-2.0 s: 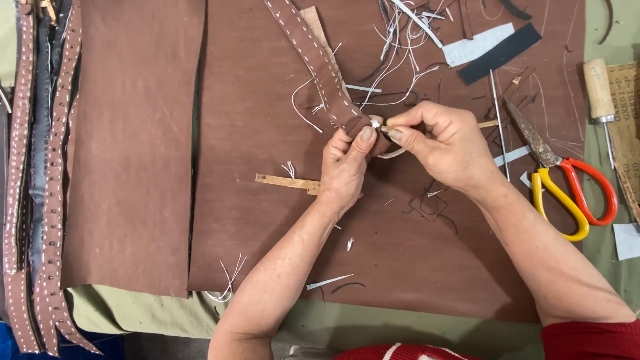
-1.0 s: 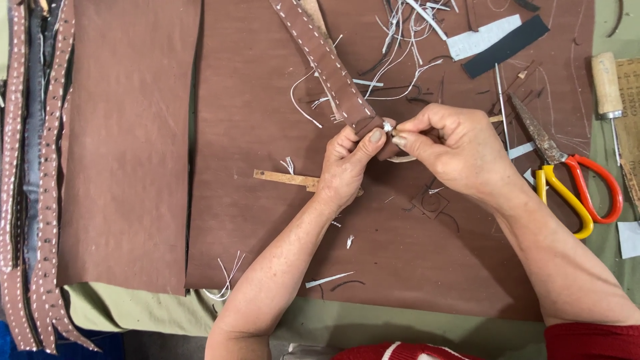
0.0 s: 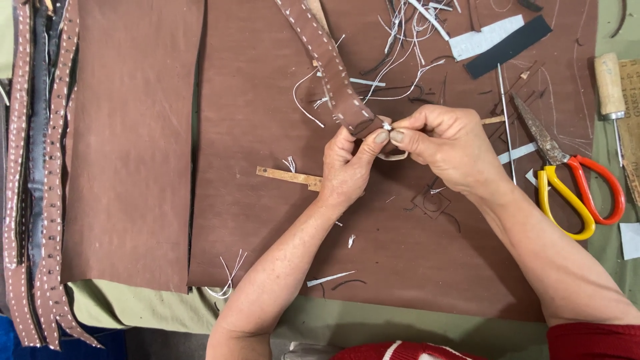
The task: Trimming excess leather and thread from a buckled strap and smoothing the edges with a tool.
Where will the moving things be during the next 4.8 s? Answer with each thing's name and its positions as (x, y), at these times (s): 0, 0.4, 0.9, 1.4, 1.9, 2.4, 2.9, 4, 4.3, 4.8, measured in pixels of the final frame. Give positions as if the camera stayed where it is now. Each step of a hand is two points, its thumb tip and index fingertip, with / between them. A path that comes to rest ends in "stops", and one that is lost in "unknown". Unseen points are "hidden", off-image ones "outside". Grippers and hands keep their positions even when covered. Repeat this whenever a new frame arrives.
brown stitched leather strap with buckle: (338, 82) (330, 80) (332, 81) (333, 82) (326, 78) stops
left hand: (383, 129)/(384, 118) (375, 121)/(373, 111) (392, 127)/(383, 123) (384, 123)/(380, 123) (372, 120)/(366, 112) (362, 114)/(364, 119) (376, 118)/(372, 118) (375, 125)/(375, 105) (386, 132)/(385, 112) (386, 136)/(383, 114)
right hand: (394, 137)/(389, 132) (396, 132)/(387, 123) (405, 117)/(397, 110) (408, 106)/(400, 105) (393, 138)/(385, 112) (392, 126)/(388, 109) (389, 126)/(387, 112) (394, 127)/(389, 118) (390, 136)/(389, 125) (388, 135)/(386, 127)

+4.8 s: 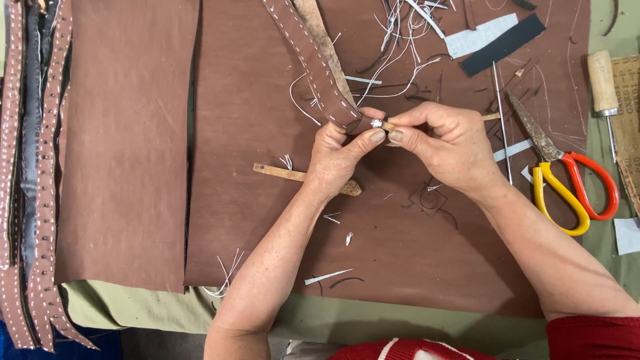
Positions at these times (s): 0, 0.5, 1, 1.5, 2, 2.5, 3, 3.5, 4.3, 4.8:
left hand: (386, 133)/(382, 111) (380, 128)/(379, 108) (379, 131)/(380, 112) (386, 137)/(385, 112) (371, 119)/(375, 107) (372, 116)/(367, 103) (375, 119)/(369, 123) (386, 131)/(371, 114) (372, 114)/(368, 116) (371, 107)/(367, 112)
right hand: (388, 132)/(386, 124) (387, 130)/(388, 115) (381, 135)/(383, 120) (379, 132)/(378, 121) (387, 126)/(388, 118) (373, 139)/(375, 113) (384, 128)/(386, 104) (394, 116)/(398, 97) (381, 124)/(387, 96) (390, 120)/(387, 105)

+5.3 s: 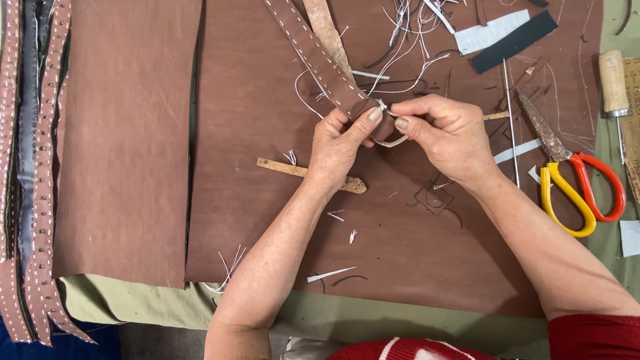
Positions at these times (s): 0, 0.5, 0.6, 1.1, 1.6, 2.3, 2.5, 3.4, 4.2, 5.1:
brown stitched leather strap with buckle: (328, 76) (326, 75) (325, 75) (329, 76) (328, 75) (324, 61) (322, 57) (324, 56) (315, 54) (330, 65)
left hand: (384, 108)/(378, 112) (391, 116)/(381, 111) (389, 115)/(379, 110) (389, 119)/(382, 112) (395, 118)/(386, 108) (382, 111)/(380, 114) (387, 116)/(382, 113) (374, 107)/(373, 104) (358, 106)/(356, 97) (397, 128)/(382, 110)
right hand: (395, 119)/(393, 107) (388, 126)/(388, 102) (393, 120)/(390, 101) (395, 116)/(395, 104) (396, 114)/(396, 101) (408, 106)/(409, 93) (409, 105)/(407, 93) (417, 92)/(415, 86) (405, 108)/(399, 102) (407, 101)/(403, 96)

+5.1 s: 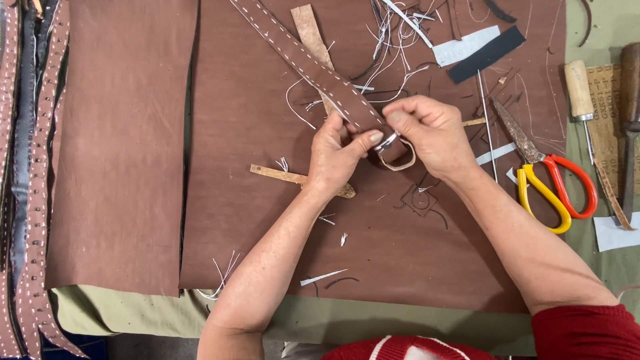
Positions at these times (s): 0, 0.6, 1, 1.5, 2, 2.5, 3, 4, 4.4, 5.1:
brown stitched leather strap with buckle: (318, 78) (305, 77) (302, 78) (296, 83) (270, 108) (269, 108) (276, 79) (343, 142) (292, 126) (337, 155)
left hand: (383, 135)/(368, 118) (362, 119)/(353, 115) (354, 117)/(356, 106) (362, 119)/(358, 99) (351, 118)/(350, 91) (363, 119)/(351, 91) (375, 124)/(352, 95) (341, 171)/(333, 145) (222, 160)/(218, 129) (403, 91)/(401, 70)
right hand: (391, 110)/(386, 105) (385, 123)/(382, 107) (390, 119)/(378, 115) (381, 129)/(381, 118) (378, 131)/(387, 97) (382, 133)/(396, 87) (408, 106)/(427, 74) (437, 72)/(450, 81) (416, 93)/(421, 84) (401, 100)/(404, 91)

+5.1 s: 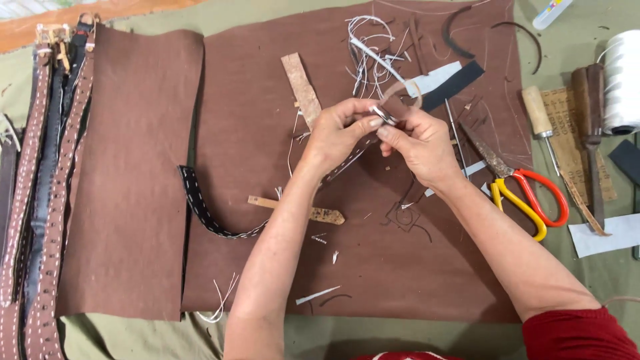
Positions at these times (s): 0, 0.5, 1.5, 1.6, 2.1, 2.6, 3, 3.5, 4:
brown stitched leather strap with buckle: (325, 178) (301, 200) (332, 192) (331, 196) (331, 195) (333, 192) (333, 192) (334, 191) (340, 187)
thin tan stick: (425, 144) (425, 144) (425, 144) (425, 144) (425, 144) (425, 144) (428, 143) (438, 96) (408, 47)
left hand: (379, 119)/(377, 101) (393, 128)/(371, 86) (368, 114)/(363, 105) (366, 114)/(361, 100) (361, 112)/(353, 97) (360, 109)/(355, 98) (358, 108)/(356, 97) (380, 127)/(377, 111) (378, 122)/(370, 112)
right hand: (378, 127)/(380, 119) (399, 112)/(396, 119) (417, 121)/(413, 114) (431, 133)/(432, 135) (439, 182)/(443, 189) (489, 163)/(493, 167) (438, 146)/(434, 129) (451, 93)/(458, 86) (409, 68)/(406, 78)

